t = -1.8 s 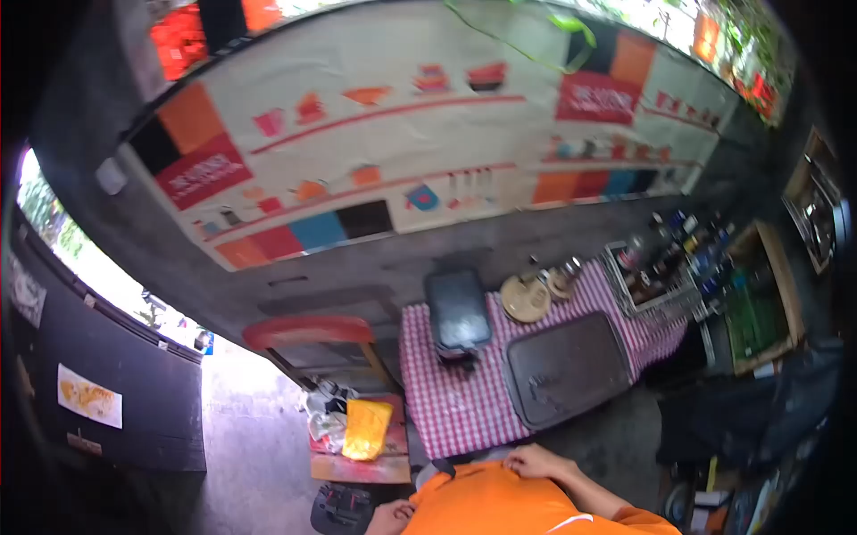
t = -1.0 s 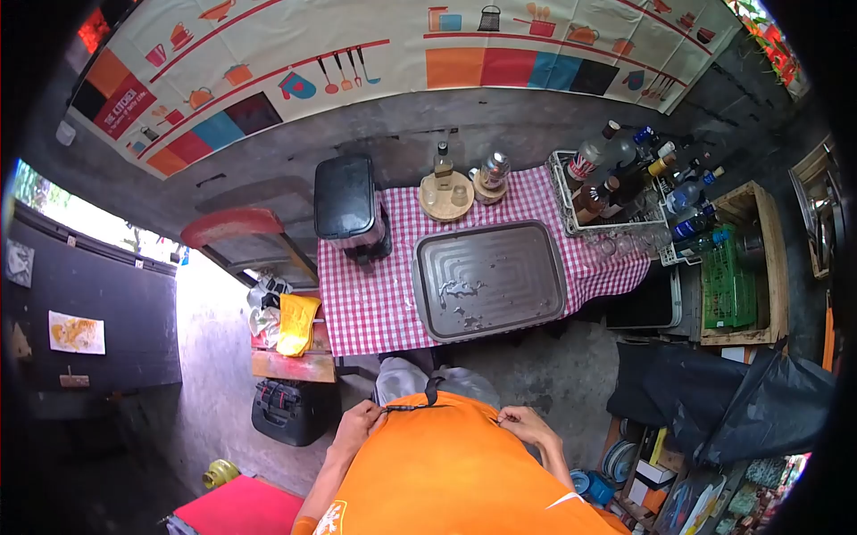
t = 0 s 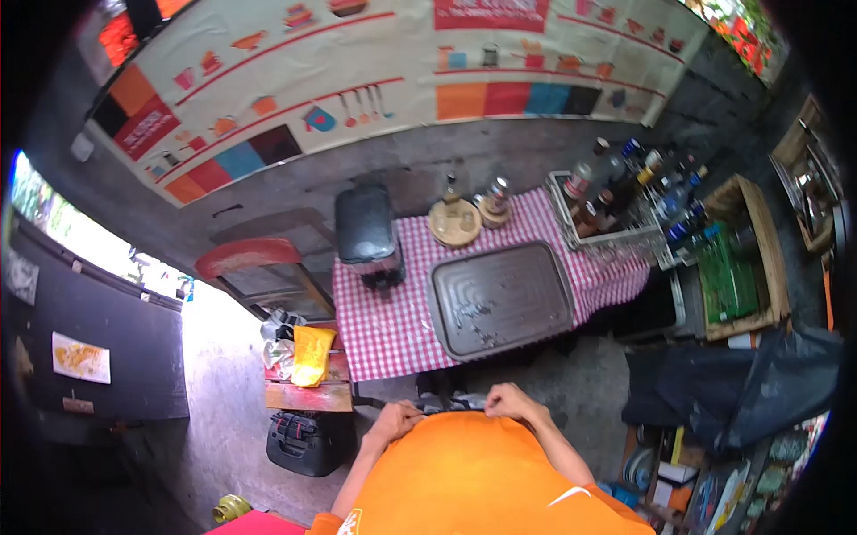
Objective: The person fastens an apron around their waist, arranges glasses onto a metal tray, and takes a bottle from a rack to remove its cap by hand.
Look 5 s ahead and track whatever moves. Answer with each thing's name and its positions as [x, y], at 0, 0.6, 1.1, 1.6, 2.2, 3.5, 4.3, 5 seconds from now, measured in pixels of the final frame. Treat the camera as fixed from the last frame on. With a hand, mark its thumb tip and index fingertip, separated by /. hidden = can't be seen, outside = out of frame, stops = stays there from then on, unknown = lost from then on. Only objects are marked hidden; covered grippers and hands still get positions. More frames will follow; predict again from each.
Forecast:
left hand: [423, 417]/[422, 415] [392, 438]/[395, 416] [386, 443]/[382, 419] [403, 418]/[399, 416] [409, 414]/[405, 410] [446, 391]/[442, 392] [612, 305]/[595, 284] [503, 316]/[540, 302]
right hand: [487, 414]/[487, 407] [475, 412]/[476, 410] [476, 412]/[476, 408] [495, 411]/[495, 406] [496, 413]/[493, 411] [549, 356]/[549, 353] [579, 288]/[555, 302] [555, 330]/[548, 299]

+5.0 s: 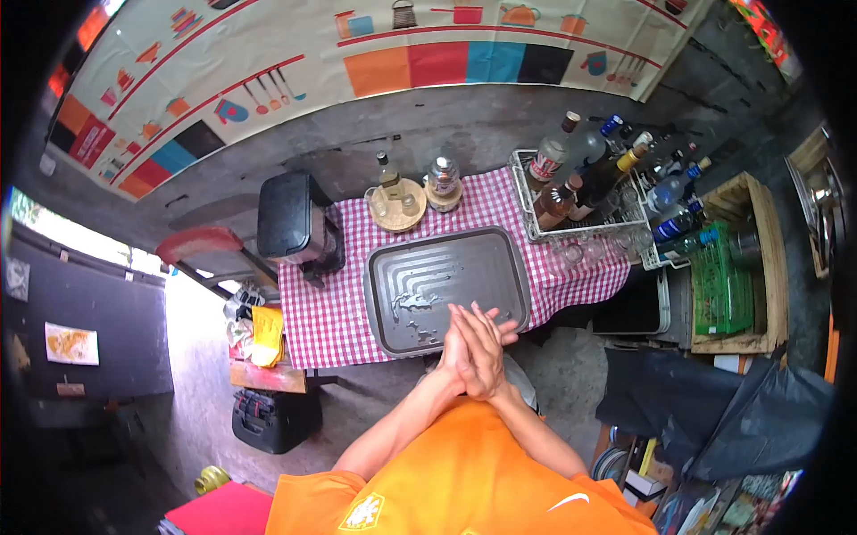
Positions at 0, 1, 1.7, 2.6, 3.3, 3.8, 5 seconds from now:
clear glass mug: [568, 257] [568, 257] [568, 263] [493, 317] [421, 347] [414, 279] [380, 270]
left hand: [425, 322]/[470, 309] [547, 320]/[549, 314] [535, 339]/[525, 329] [456, 325]/[459, 322] [394, 350]/[392, 340] [354, 359]/[354, 353] [333, 374]/[338, 372]
right hand: [461, 359]/[461, 317] [576, 273]/[554, 277] [573, 261]/[550, 261] [503, 320]/[484, 302] [418, 371]/[422, 329] [410, 296]/[421, 264] [380, 287]/[385, 248]

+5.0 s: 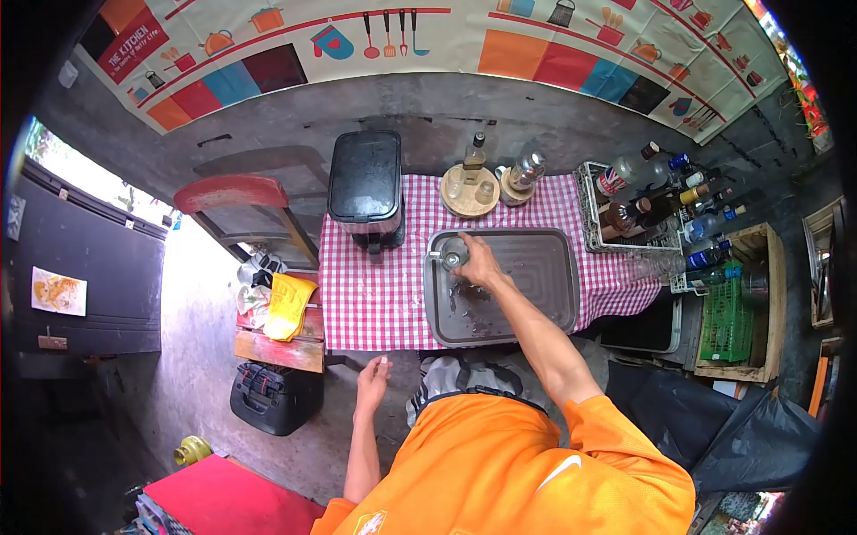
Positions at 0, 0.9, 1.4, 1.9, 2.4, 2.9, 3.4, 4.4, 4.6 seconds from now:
clear glass mug: [643, 267] [643, 267] [643, 267] [643, 267] [643, 267] [641, 269] [647, 279] [609, 317] [587, 321]
left hand: [384, 360]/[386, 357] [405, 349]/[406, 347] [560, 390]/[563, 339] [545, 338]/[534, 315] [572, 354]/[553, 347] [588, 361]/[571, 355] [584, 351]/[564, 346] [585, 351]/[573, 332] [562, 354]/[551, 327]
right hand: [453, 273]/[462, 232] [454, 289]/[488, 259] [562, 314]/[539, 293] [611, 323]/[580, 322] [637, 292]/[625, 284] [636, 273]/[618, 268] [642, 276]/[624, 277] [596, 337]/[593, 305] [580, 343]/[575, 303]

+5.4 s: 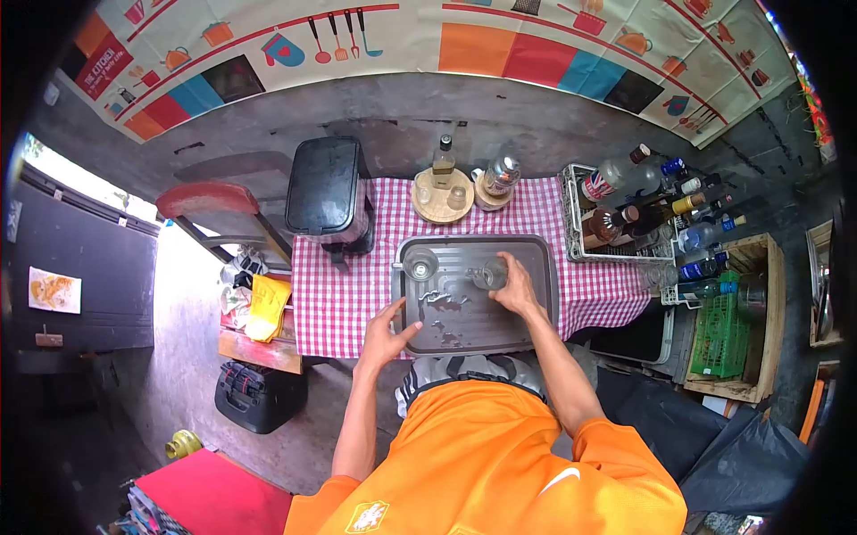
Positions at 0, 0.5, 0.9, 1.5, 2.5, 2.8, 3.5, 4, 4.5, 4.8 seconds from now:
clear glass mug: [489, 274] [472, 267] stops
left hand: [420, 327]/[403, 301] [425, 286]/[414, 241] stops
right hand: [491, 293]/[501, 254] [474, 286]/[480, 247] [472, 283]/[472, 245] [473, 282]/[473, 243] [468, 283]/[471, 242] [468, 282]/[471, 242] [470, 283]/[470, 242] [470, 284]/[472, 240] [486, 327]/[523, 292] [522, 337]/[554, 318]

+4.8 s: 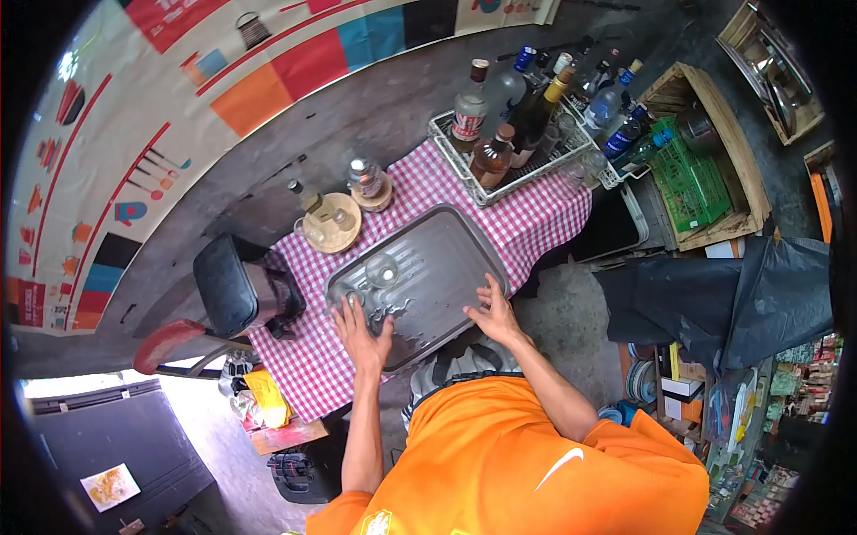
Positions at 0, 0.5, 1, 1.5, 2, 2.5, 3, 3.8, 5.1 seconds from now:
rounded clear glass: [574, 173] [574, 173] [574, 173] [574, 173] [574, 173] [574, 173] [567, 179] [572, 201] [441, 311]
left hand: [389, 321]/[353, 297] [491, 324]/[473, 314] [536, 292]/[514, 285] [539, 281]/[517, 276] [532, 280]/[511, 273] [527, 285]/[505, 278] [530, 290]/[508, 282] [536, 297]/[514, 291] [442, 331]/[427, 322]
right hand: [467, 310]/[490, 273] [547, 304]/[544, 303] [571, 286]/[562, 287] [559, 237]/[554, 231] [567, 193]/[557, 195] [583, 180]/[578, 183] [579, 176]/[556, 188] [584, 193]/[559, 205] [460, 331]/[442, 287]

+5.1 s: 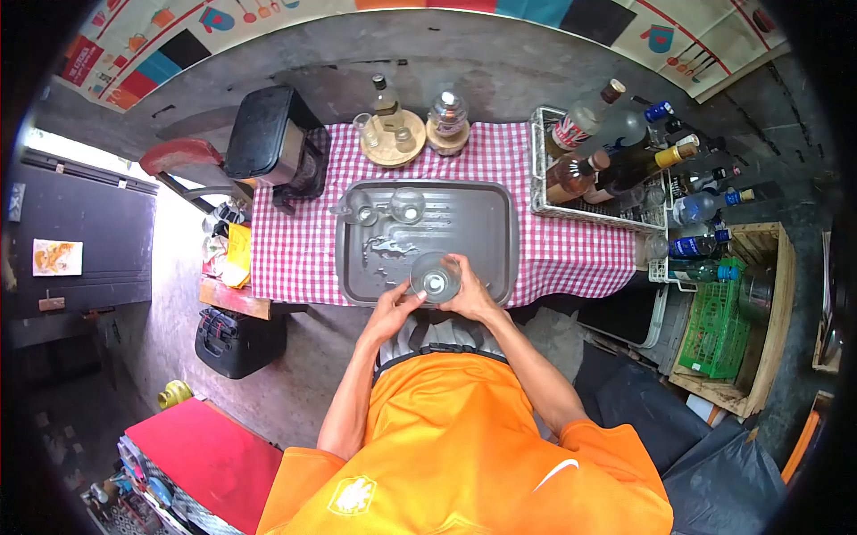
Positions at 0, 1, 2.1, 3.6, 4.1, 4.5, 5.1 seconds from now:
clear glass mug: [406, 206] [406, 206] [406, 206] [429, 207] stops
rounded clear glass: [435, 277] [363, 265] [360, 268] [359, 267] [359, 267] [360, 266] [367, 267]
left hand: [424, 295]/[417, 278] [353, 289]/[343, 262] [349, 289]/[343, 256] [368, 230]/[359, 188] [360, 267]/[333, 225] [359, 295]/[345, 249] [364, 298]/[348, 250]
right hand: [439, 306]/[451, 256] [368, 293]/[383, 243] [357, 294]/[381, 247] [419, 224]/[448, 186] [412, 251]/[456, 226] [370, 285]/[390, 261] [380, 289]/[400, 267]

